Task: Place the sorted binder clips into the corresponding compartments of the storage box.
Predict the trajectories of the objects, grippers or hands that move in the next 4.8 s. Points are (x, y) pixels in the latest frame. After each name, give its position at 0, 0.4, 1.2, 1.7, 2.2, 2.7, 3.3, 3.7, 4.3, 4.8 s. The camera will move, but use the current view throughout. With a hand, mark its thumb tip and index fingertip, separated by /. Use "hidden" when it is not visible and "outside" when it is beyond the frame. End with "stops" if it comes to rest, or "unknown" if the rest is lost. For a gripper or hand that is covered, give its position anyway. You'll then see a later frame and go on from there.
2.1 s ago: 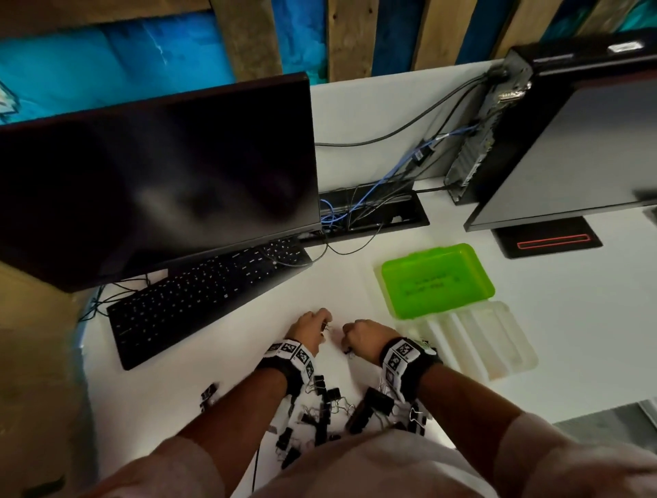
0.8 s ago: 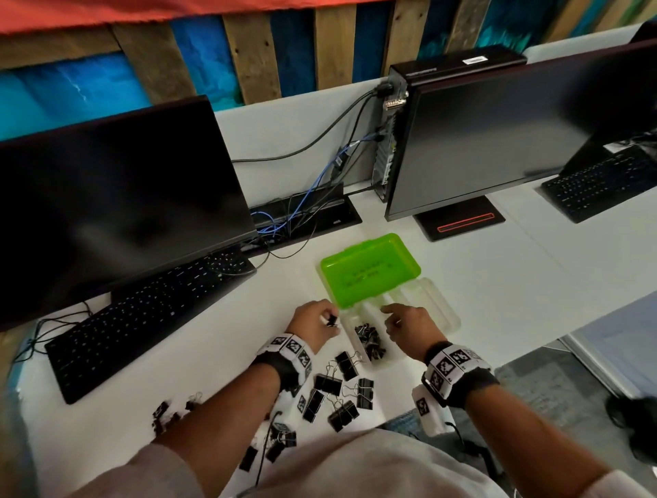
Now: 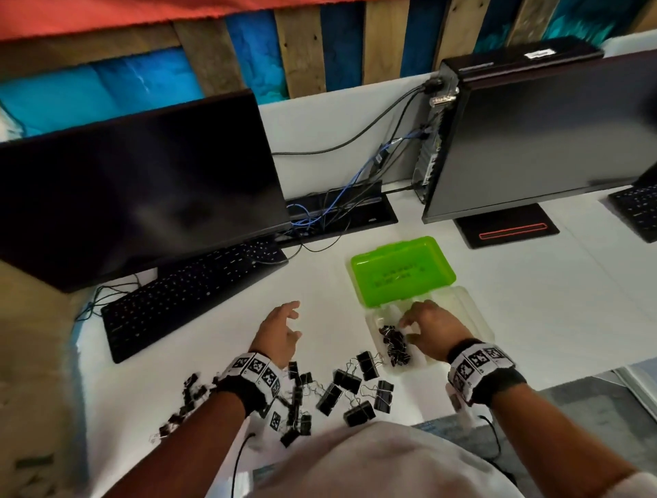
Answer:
bunch of small black binder clips: (186, 404) (186, 404) (191, 403) (218, 380) (209, 377) (186, 375) (154, 410) (153, 413) (199, 357) (352, 303)
few small black binder clips: hidden hidden hidden hidden hidden (214, 422) (214, 422) (206, 430) (254, 362) (419, 309)
small black binder clip: hidden (211, 386) (211, 386) (211, 386) (211, 386) (215, 372) (208, 381) (205, 386) stops
left hand: (295, 333)/(299, 304) (298, 421)/(289, 356) (229, 400)/(186, 380) (230, 381)/(223, 373) (216, 379)/(220, 376) (203, 368)/(200, 367) (171, 400)/(167, 397) (175, 401)/(168, 400) (212, 350)/(208, 348) (367, 306)/(367, 305)
right hand: (407, 333)/(399, 324) (408, 342)/(400, 342) (429, 316)/(414, 309) (426, 315)/(414, 312) (393, 308)/(388, 302) (252, 364)/(231, 356) (218, 415)/(171, 410) (205, 424)/(189, 420) (255, 371)/(246, 369) (408, 315)/(406, 317)

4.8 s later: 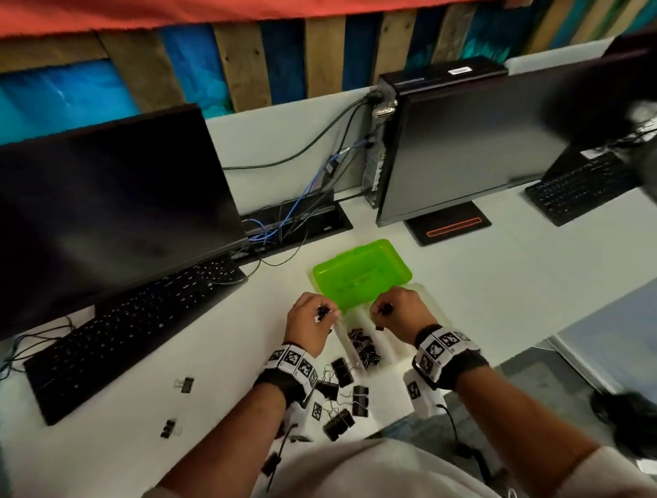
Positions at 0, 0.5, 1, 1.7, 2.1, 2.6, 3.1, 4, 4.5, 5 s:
bunch of small black binder clips: (322, 312) (380, 304) (383, 307) hidden hidden hidden hidden hidden hidden hidden
few small black binder clips: (385, 309) (402, 324) (392, 332) hidden hidden hidden hidden hidden hidden hidden
small black binder clip: (187, 385) (187, 385) (187, 385) (187, 385) (187, 385) (187, 385) (187, 385) (192, 394) (196, 399) (341, 310)
small black binder clip: (168, 428) (168, 428) (168, 428) (168, 428) (168, 428) (168, 428) (184, 414) hidden hidden hidden
left hand: (337, 313)/(336, 311) (392, 303)/(390, 302) (388, 304)/(381, 304) (232, 342)/(244, 330) (222, 464)/(212, 441) (203, 461)/(206, 457) (180, 426)/(185, 417) (195, 419)/(199, 412) (200, 407)/(205, 398) (346, 320)/(344, 302)
right hand: (377, 316)/(375, 318) (396, 332)/(394, 321) (396, 338)/(392, 316) (332, 323)/(319, 322) (251, 400)/(237, 400) (245, 426)/(235, 430) (251, 436)/(233, 434) (259, 406)/(247, 403) (267, 340)/(259, 329) (393, 315)/(388, 286)

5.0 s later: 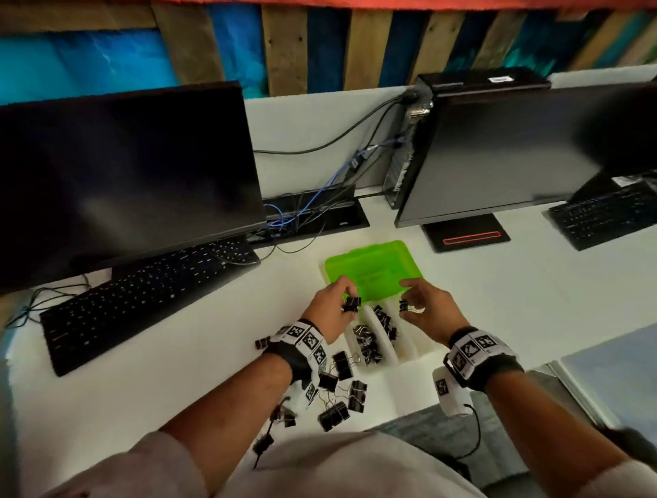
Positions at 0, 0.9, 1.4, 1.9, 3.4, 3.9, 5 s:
bunch of medium black binder clips: (285, 370) (285, 370) (285, 370) (279, 376) (418, 323) (417, 327) (407, 321)
left hand: (354, 315)/(355, 296) (392, 329)/(396, 321) (271, 348)/(272, 341) (254, 411)/(243, 365) (374, 296)/(374, 295) (414, 297)/(412, 295) (406, 341)/(413, 336)
right hand: (402, 316)/(400, 287) (399, 339)/(400, 325) (348, 325)/(350, 326) (286, 385)/(256, 374) (421, 315)/(426, 309) (430, 328)/(426, 323) (425, 322)/(417, 305)

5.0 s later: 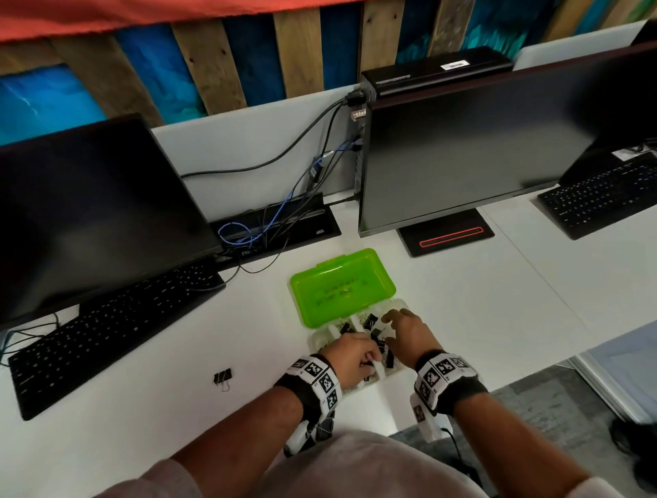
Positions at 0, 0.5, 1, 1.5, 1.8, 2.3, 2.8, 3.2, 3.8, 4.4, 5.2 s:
medium black binder clip: (192, 493) (192, 493) (192, 493) (192, 493) (192, 493) (192, 493) (172, 466) (200, 440) (201, 432) (288, 343) hidden
medium black binder clip: (223, 376) (223, 376) (223, 376) (223, 376) (223, 376) (224, 376) (233, 420) (236, 413) (242, 402) (353, 328) hidden
left hand: (368, 364)/(377, 357) (365, 350)/(373, 347) (369, 339)/(372, 328) (290, 317)/(311, 308) (225, 367)/(239, 362) outside/(198, 447) (226, 459)/(207, 417) (227, 432)/(221, 412) (227, 426)/(227, 394) (305, 342)/(307, 322) (365, 338)/(382, 332)
right hand: (391, 340)/(384, 320) (383, 341)/(383, 318) (379, 340)/(383, 320) (377, 340)/(373, 330) (317, 342)/(307, 338) (240, 453)/(202, 413) (224, 413)/(218, 409) (218, 425)/(233, 410) (239, 404)/(240, 399) (359, 334)/(357, 333) (386, 353)/(388, 342)

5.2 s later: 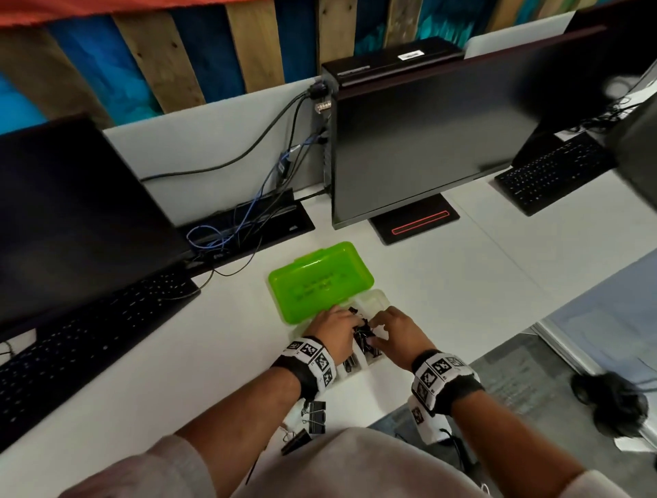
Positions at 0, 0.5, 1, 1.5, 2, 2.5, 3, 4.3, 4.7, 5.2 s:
bunch of large black binder clips: hidden hidden hidden (293, 397) (304, 386) (304, 385) (293, 387) (306, 353) (351, 322) (352, 311)
few large black binder clips: (308, 429) (308, 429) (308, 429) (305, 432) (305, 433) (370, 327) (371, 296) hidden hidden hidden
left hand: (349, 328)/(364, 320) (332, 344)/(356, 317) (309, 341)/(328, 311) (292, 461)/(281, 382) (291, 443)/(299, 381) (295, 416)/(300, 366) (294, 404)/(284, 367) (312, 333)/(305, 333) (362, 303)/(353, 304) (365, 281)/(357, 283)
right hand: (370, 340)/(371, 329) (363, 334)/(368, 335) (363, 331)/(378, 316) (303, 449)/(290, 424) (298, 438)/(304, 432) (367, 314)/(373, 327) (362, 304)/(375, 305) (321, 334)/(314, 320) (394, 303)/(391, 298) (386, 307)/(385, 305)

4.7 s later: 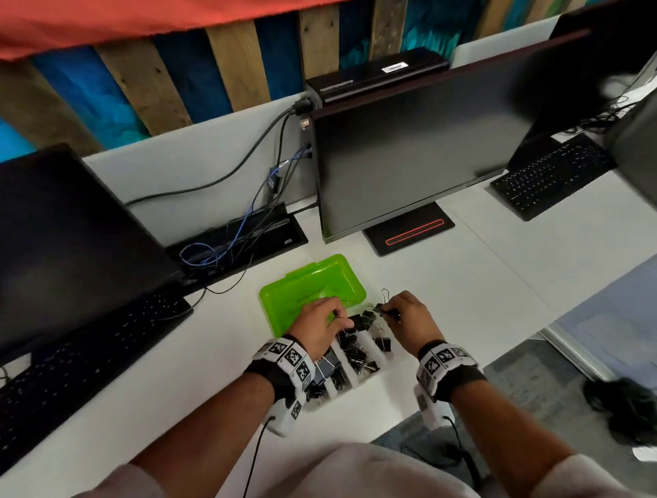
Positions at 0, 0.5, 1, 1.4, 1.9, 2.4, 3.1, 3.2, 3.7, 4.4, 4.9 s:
clear storage box with green lid: (324, 320) (324, 320) (324, 320) (324, 320) (324, 320) (324, 320) (324, 320) (324, 320) (324, 320) (308, 321) (306, 324)
bunch of large black binder clips: (344, 337) (346, 324) (348, 323) (337, 323) (357, 317) (367, 323) (352, 323) (354, 324) (360, 327) hidden hidden
left hand: (352, 320)/(342, 321) (356, 296)/(348, 299) (357, 296)/(349, 298) (342, 297)/(336, 300) (360, 301)/(353, 304) (356, 294)/(349, 295) (344, 283)/(338, 287) (349, 280)/(346, 284) (325, 282)/(324, 271) (258, 330)/(253, 312) (261, 337)/(254, 314)
right hand: (387, 317)/(384, 312) (379, 321)/(379, 319) (379, 328)/(375, 328) (366, 324)/(376, 335) (367, 312)/(370, 292) (381, 346)/(380, 347) (363, 343)/(361, 316) (343, 340)/(352, 301) (356, 325)/(365, 323) (354, 329)/(351, 324) (333, 314)/(334, 307)

